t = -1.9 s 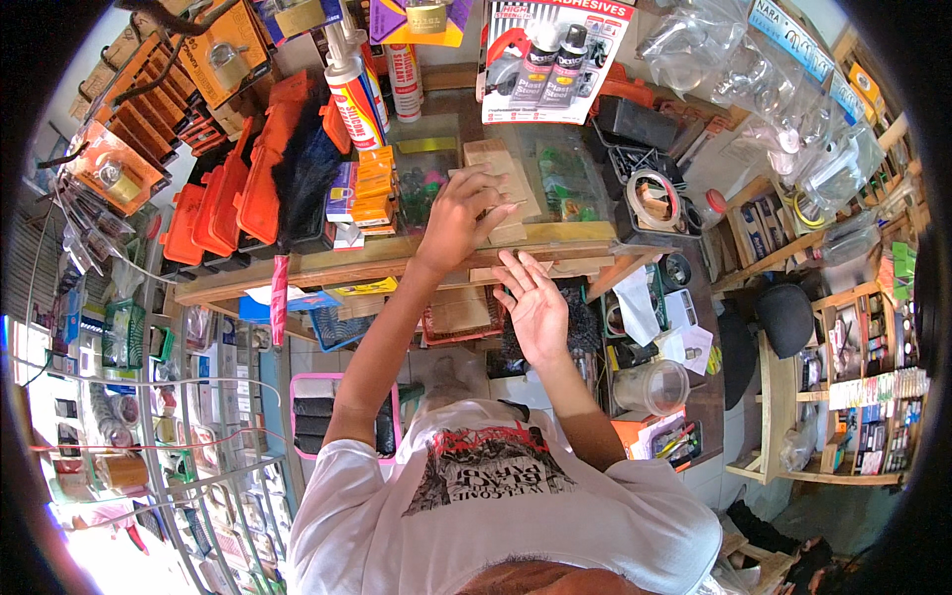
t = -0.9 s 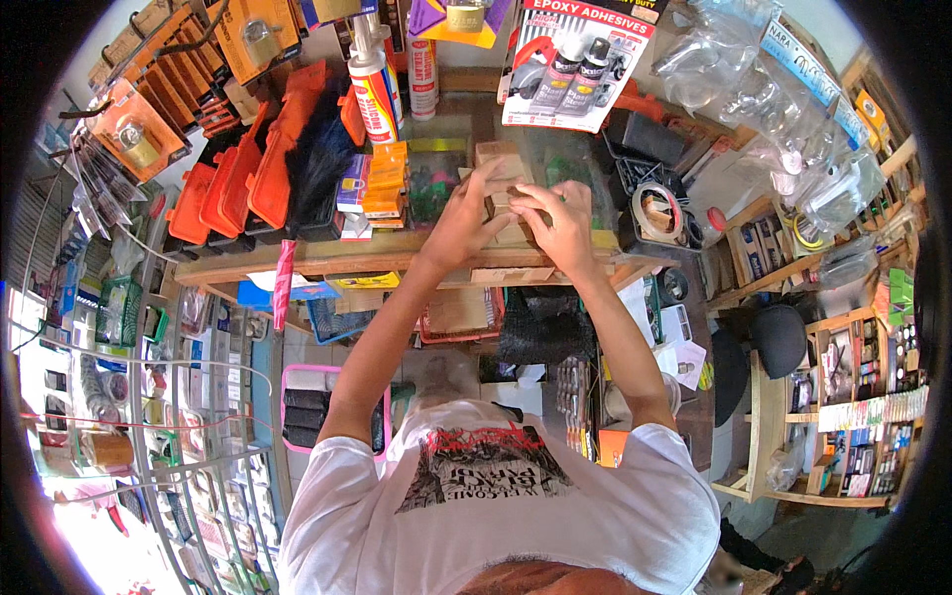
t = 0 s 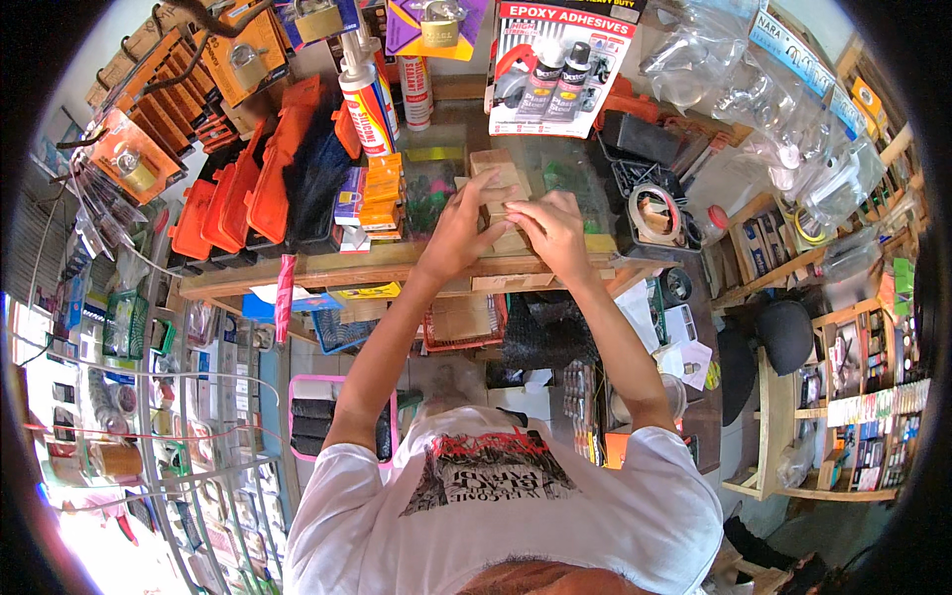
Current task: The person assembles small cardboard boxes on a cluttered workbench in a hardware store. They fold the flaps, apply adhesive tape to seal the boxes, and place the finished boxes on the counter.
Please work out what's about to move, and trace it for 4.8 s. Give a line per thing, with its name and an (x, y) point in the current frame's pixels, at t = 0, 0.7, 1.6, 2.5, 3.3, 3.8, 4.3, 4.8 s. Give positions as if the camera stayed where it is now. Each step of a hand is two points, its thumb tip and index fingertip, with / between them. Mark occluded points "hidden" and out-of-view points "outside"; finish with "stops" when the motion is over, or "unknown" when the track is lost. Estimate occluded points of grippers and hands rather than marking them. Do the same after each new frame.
small brown cardboard box: (498, 195) (495, 196) (500, 199) (510, 180) (514, 210) stops
left hand: (509, 225)/(496, 171) (509, 229)/(495, 172) (500, 217)/(501, 206) (485, 271)/(477, 243) (412, 322)/(410, 314) (276, 200)/(278, 175) (287, 106)/(249, 92) (299, 76)/(255, 76)
right hand: (511, 222)/(514, 200) (511, 219)/(509, 181) (520, 254)/(554, 214) (530, 202)/(522, 185) (512, 351)/(501, 336) (382, 185)/(366, 163) (346, 26)/(361, 23) (332, 34)/(338, 26)

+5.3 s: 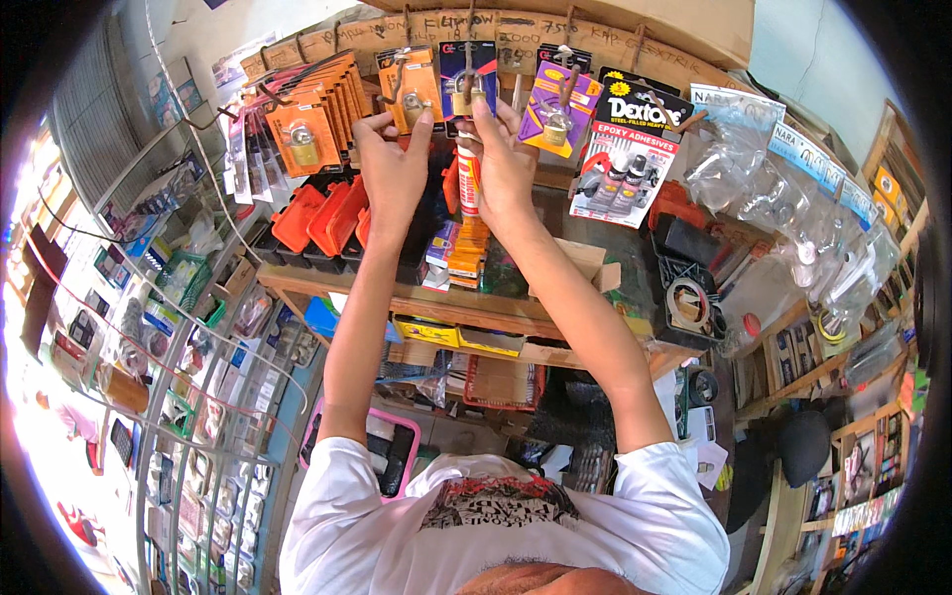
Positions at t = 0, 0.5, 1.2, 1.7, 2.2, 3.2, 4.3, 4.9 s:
padlock on orange card: (411, 95) (398, 112) (351, 159) (464, 250) (567, 264) (575, 263) stops
left hand: (425, 117)/(393, 119) (389, 111)/(392, 116) (319, 180)/(339, 156) (459, 280)/(446, 265) (548, 313)/(556, 277) (546, 314)/(554, 284) (566, 303)/(562, 260) (575, 298)/(572, 267)
right hand: (477, 105)/(480, 99) (482, 115)/(480, 111) (432, 142)/(402, 150) (478, 284)/(472, 265) (580, 278)/(585, 263) (603, 269)/(622, 238) (580, 280)/(596, 260) (575, 316)/(591, 290)

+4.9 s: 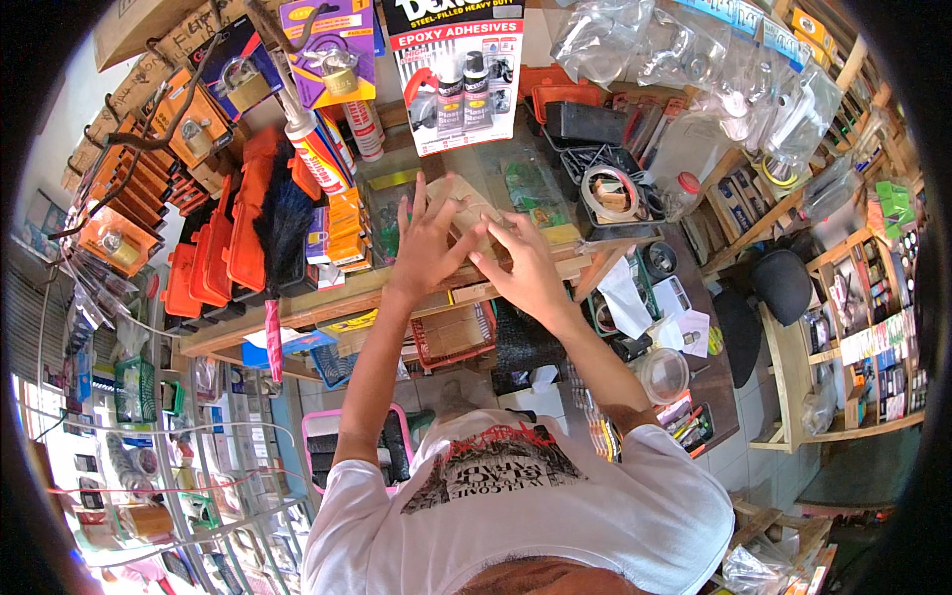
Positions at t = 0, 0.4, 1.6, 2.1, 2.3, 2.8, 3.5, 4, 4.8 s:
roll of clear tape: (608, 193) (607, 194) (519, 278) (497, 415) (508, 440) (542, 455) (547, 456) (548, 457) hidden
black-handled scissors: hidden hidden hidden hidden hidden hidden hidden (666, 230) (589, 453)
left hand: (478, 231)/(463, 199) (469, 234)/(463, 194) (509, 295)/(507, 281) (492, 397)/(490, 396) (504, 422)/(503, 418) (548, 434)/(541, 425) (550, 433)/(543, 425) (525, 423)/(547, 429) (509, 366)/(556, 442)
right hand: (483, 254)/(491, 219) (619, 217)/(624, 205) (522, 316)/(522, 303) (496, 420)/(493, 422) (511, 440)/(511, 449) (645, 223)/(651, 221) (637, 195)/(651, 182) (664, 273)/(661, 255) (614, 471)/(607, 435)

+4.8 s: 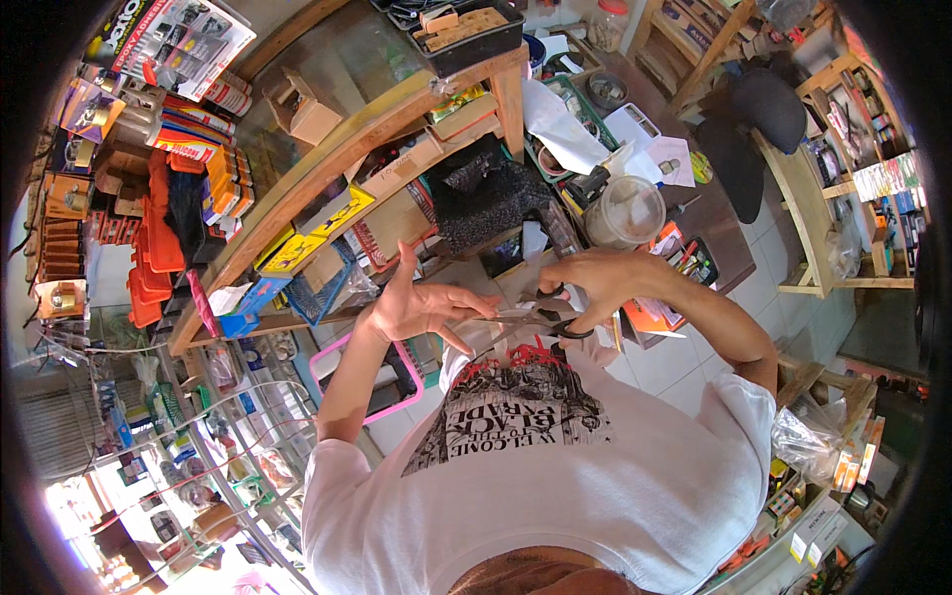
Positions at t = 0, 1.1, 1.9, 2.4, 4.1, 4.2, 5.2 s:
black-handled scissors: (537, 318) (527, 298) (476, 1) (467, 8) hidden hidden hidden
left hand: (396, 239)/(490, 311) (409, 247)/(493, 284) (494, 307)/(452, 254) (493, 305)/(445, 251) (374, 264)/(309, 250) (377, 269)/(316, 254) (245, 275)/(309, 198)
right hand: (574, 336)/(557, 292) (564, 314)/(553, 279) (501, 13)/outside (493, 13)/(505, 1) (471, 49)/(457, 35) (470, 43)/(456, 30) (331, 195)/(333, 120)

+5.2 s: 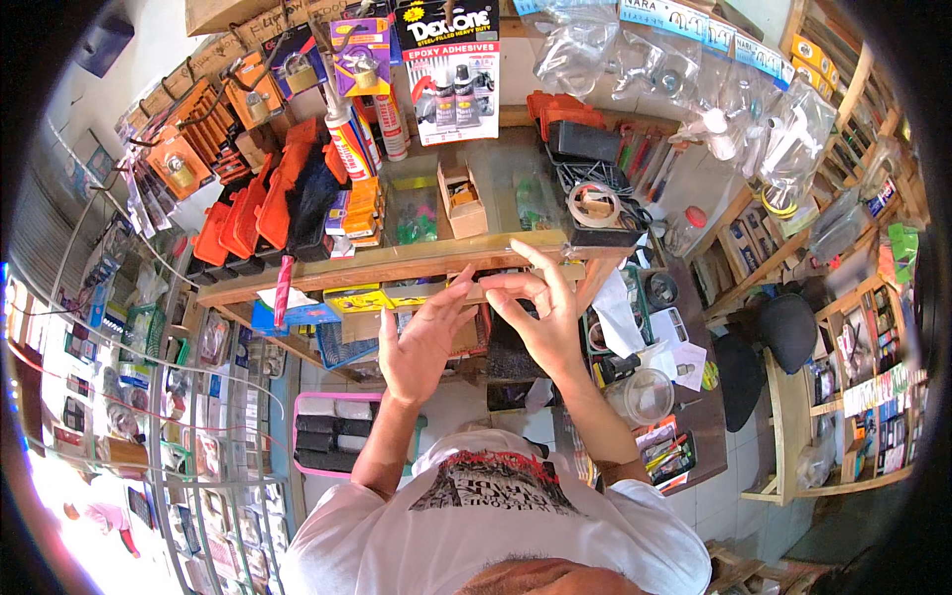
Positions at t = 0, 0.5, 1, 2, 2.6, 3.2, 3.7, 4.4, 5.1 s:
left hand: (378, 305)/(466, 285) (431, 298)/(455, 265) (459, 234)/(457, 196) (465, 244)/(459, 202) (461, 237)/(459, 202) (460, 243)/(467, 208) stops
right hand: (491, 296)/(514, 242) (475, 282)/(508, 269) (481, 209)/(512, 163) (485, 204)/(500, 172) (473, 177)/(488, 172) (455, 159)/(484, 162) (438, 144)/(478, 149) (431, 175)/(471, 149) (475, 246)/(479, 204)

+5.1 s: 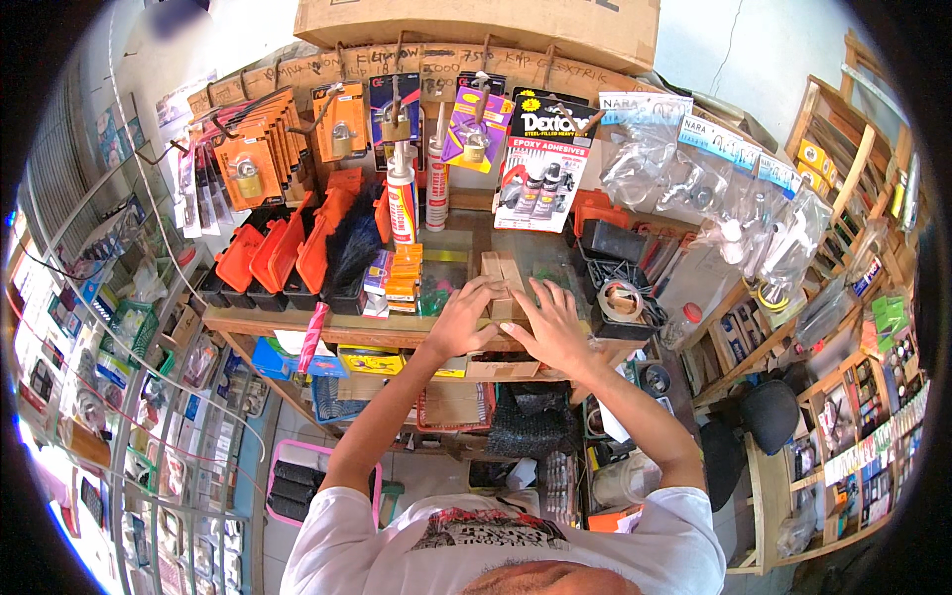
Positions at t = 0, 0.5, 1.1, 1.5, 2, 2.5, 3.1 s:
right hand: (509, 328)/(516, 288) (505, 324)/(509, 289) (516, 322)/(518, 293) (513, 292)/(530, 262) (513, 290)/(519, 271) (505, 291)/(515, 276) (513, 290)/(511, 278)

